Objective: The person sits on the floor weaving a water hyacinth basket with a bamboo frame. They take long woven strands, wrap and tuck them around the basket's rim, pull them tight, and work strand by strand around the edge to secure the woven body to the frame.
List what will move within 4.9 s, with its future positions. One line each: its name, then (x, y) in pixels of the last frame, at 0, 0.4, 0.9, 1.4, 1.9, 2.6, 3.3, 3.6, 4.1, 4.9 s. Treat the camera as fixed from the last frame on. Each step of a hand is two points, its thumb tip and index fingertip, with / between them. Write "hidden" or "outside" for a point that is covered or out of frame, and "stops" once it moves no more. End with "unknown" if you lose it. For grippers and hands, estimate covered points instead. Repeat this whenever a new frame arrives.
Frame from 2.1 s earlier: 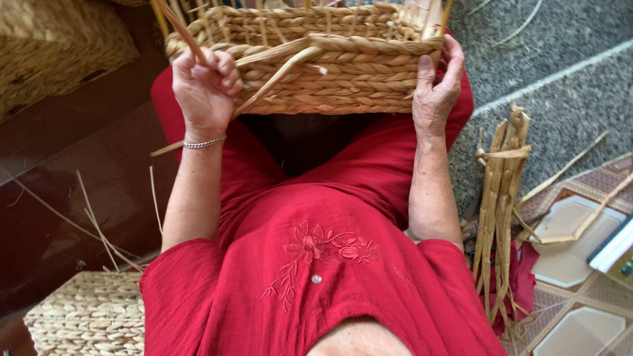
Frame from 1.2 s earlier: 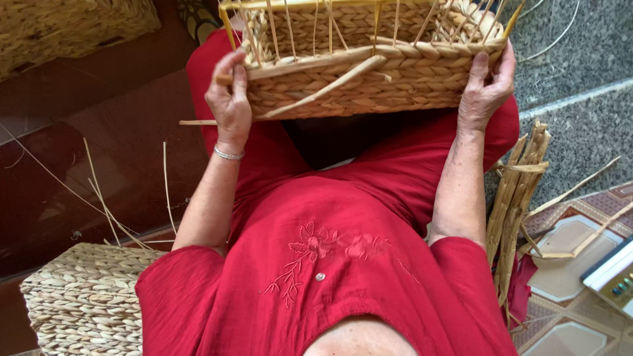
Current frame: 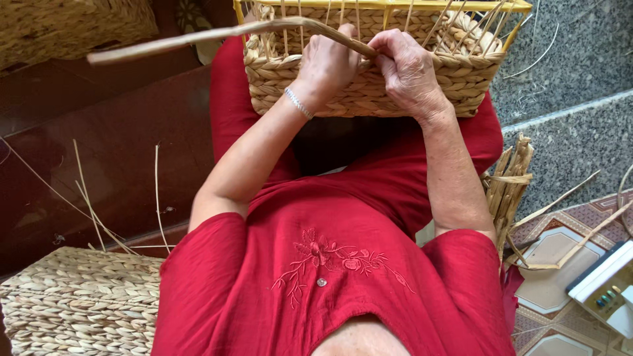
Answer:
unfinished woven basket with yellow frame: (371, 54) (373, 60) (370, 73) (329, 77) (327, 70) (376, 40) stops
long tapered water hyacinth strand: (242, 29) (264, 49) (297, 69) (295, 70) (295, 66) (184, 98) stops
short water hyacinth strand: (334, 109) (351, 137) (342, 131) stops
long thick water hyacinth strand: hidden hidden hidden hidden (476, 267) (393, 132) (270, 64) (269, 81) (285, 67) (317, 34)
left hand: (354, 40)/(350, 38) (363, 93)/(370, 80) (287, 77)/(287, 70) (240, 71)/(243, 70) (233, 69)/(234, 67) (350, 92)/(355, 85) (223, 87)/(218, 73) (221, 90)/(217, 68) (248, 91)/(246, 85) (264, 57)/(257, 27)
right hand: (380, 53)/(375, 45) (365, 50)/(361, 47) (360, 51)/(364, 46) (494, 180)/(498, 176) (496, 230)/(489, 233) (377, 133)/(390, 120) (285, 63)/(278, 55) (284, 80)/(275, 73) (296, 64)/(292, 61) (335, 40)/(330, 38)

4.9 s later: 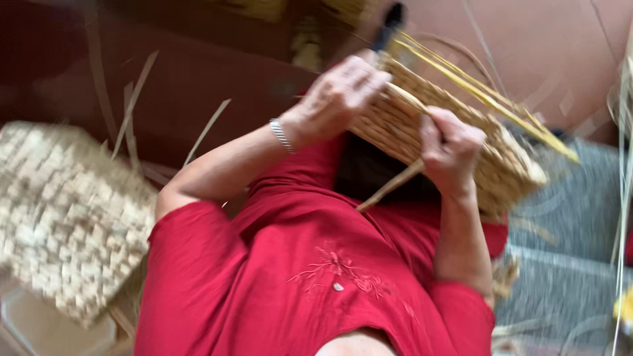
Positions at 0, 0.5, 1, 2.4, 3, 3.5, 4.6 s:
long thick water hyacinth strand: (420, 107) (435, 143) (443, 149) (447, 159) (434, 179) (432, 177) (427, 180)
left hand: (370, 97)/(385, 76) (401, 108)/(408, 96) (397, 147)/(397, 142) (339, 80)/(348, 76) (378, 143)/(411, 121) (371, 140)/(372, 136) (385, 173)/(401, 154)
right hand: (429, 118)/(425, 115) (424, 142)/(429, 131) (437, 144)/(441, 146) (448, 167)/(455, 159) (423, 180)/(428, 165) (419, 169)/(419, 166) (402, 164)/(407, 159)

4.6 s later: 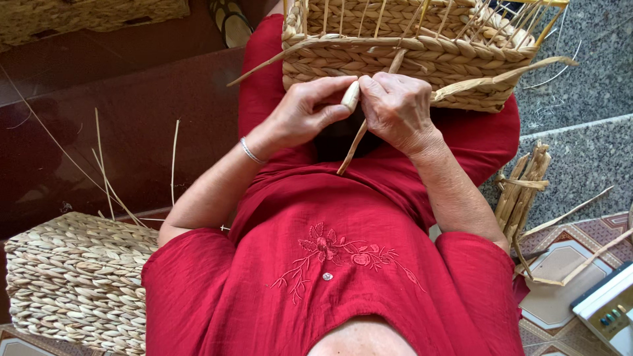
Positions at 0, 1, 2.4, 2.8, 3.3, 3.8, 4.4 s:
long thick water hyacinth strand: (396, 94) (336, 23) (377, 77) (383, 91) (392, 111) (393, 119) (428, 117)
left hand: (347, 108)/(355, 78) (257, 34)/(265, 4) (318, 70)/(312, 61) (342, 110)/(342, 111) (362, 125)/(366, 95) (361, 113)/(360, 108) (339, 119)/(339, 109)
right hand: (362, 89)/(364, 81) (349, 30)/(345, 14) (364, 82)/(362, 69) (368, 89)/(368, 85) (367, 105)/(369, 95) (365, 111)/(365, 105) (441, 148)/(460, 130)

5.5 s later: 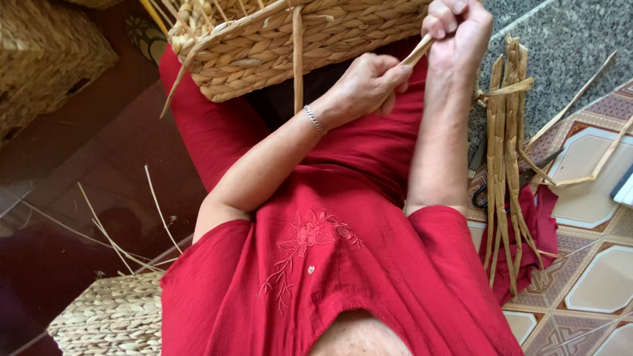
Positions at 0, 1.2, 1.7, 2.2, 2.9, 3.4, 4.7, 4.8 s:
unfinished woven basket with yellow frame: (302, 30) (302, 30) (302, 30) outside outside outside outside outside
short water hyacinth strand: (298, 64) (298, 64) (298, 64) (298, 64) (298, 64) (298, 64) (222, 12) (224, 14)
long thick water hyacinth strand: (420, 49) (402, 53) (184, 62) (189, 60) (196, 56) (194, 57) (223, 100) (223, 100)
left hand: (405, 67)/(396, 91) (294, 108)/(293, 100) outside unknown

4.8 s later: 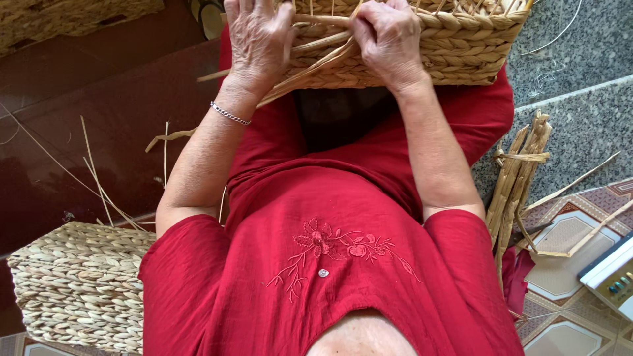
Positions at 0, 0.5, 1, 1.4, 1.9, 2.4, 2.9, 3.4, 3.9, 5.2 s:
unfinished woven basket with yellow frame: (396, 32) (386, 28) (377, 24) (376, 10) (378, 8) (381, 17) (393, 22) (383, 23) (376, 12) (381, 16)
long tapered water hyacinth strand: (302, 47) (302, 47) (302, 47) (259, 47) (322, 43) (301, 110) (301, 110) (303, 68) outside (236, 66)
short water hyacinth strand: (307, 19) (302, 21) (308, 28) (275, 25) (311, 37) (302, 64) (302, 64) (310, 56) outside (285, 30)
long thick water hyacinth strand: (272, 96) (272, 96) (208, 37) outside outside (238, 13) (233, 62) (217, 52) (216, 116) (216, 116)
left hand: (289, 22)/(290, 5) (287, 34)/(286, 24) (287, 38)/(293, 23) (324, 36)/(332, 17) (319, 0)/(328, 5) (272, 18)/(270, 8) (278, 42)/(269, 37) (303, 77)/(295, 73) (295, 35)/(306, 18) (279, 37)/(279, 30)
right hand: (354, 23)/(359, 26) (355, 4)/(363, 6) (356, 21)/(346, 11) (356, 13)/(349, 7) (353, 2)/outside (340, 16)/(339, 12) (346, 1)/(349, 4) (334, 5)/outside (330, 15)/(331, 8) (328, 6)/(328, 11)

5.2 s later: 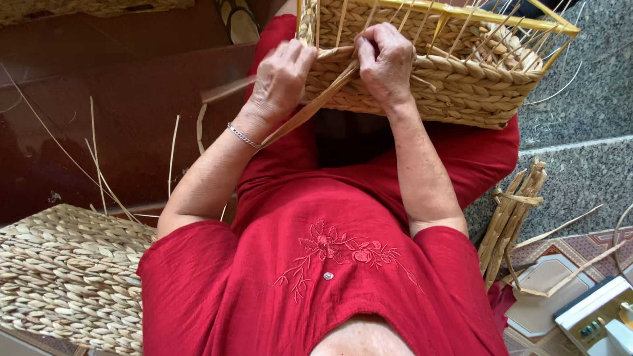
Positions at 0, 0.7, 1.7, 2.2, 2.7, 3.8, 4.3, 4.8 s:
unfinished woven basket with yellow frame: (423, 61) (418, 66) (425, 58) (426, 57) (428, 59) (428, 52) (431, 61) (368, 89)
long tapered water hyacinth strand: (267, 75) (288, 74) (318, 117) (318, 117) (318, 117) (309, 3) (261, 37) hidden
short water hyacinth strand: (321, 52) (319, 51) (321, 76) (321, 76) (321, 76) hidden hidden hidden
long thick water hyacinth strand: (277, 133) (277, 133) (286, 23) (282, 30) (272, 49) (274, 64) (270, 84) (270, 84)
left hand: (309, 55)/(311, 49) (308, 89)/(306, 79) (306, 28)/(329, 43) (305, 38)/(293, 25) (311, 55)/(294, 41) (329, 30)/(327, 28) (311, 40)/(312, 24) (281, 54)/(276, 55)
right hand: (361, 36)/(360, 40) (349, 44)/(343, 33) (351, 34)/(348, 28) (342, 40)/(344, 39) (349, 21)/outside (344, 24)/(341, 20) (339, 35)/(341, 35) (436, 134)/(444, 130)

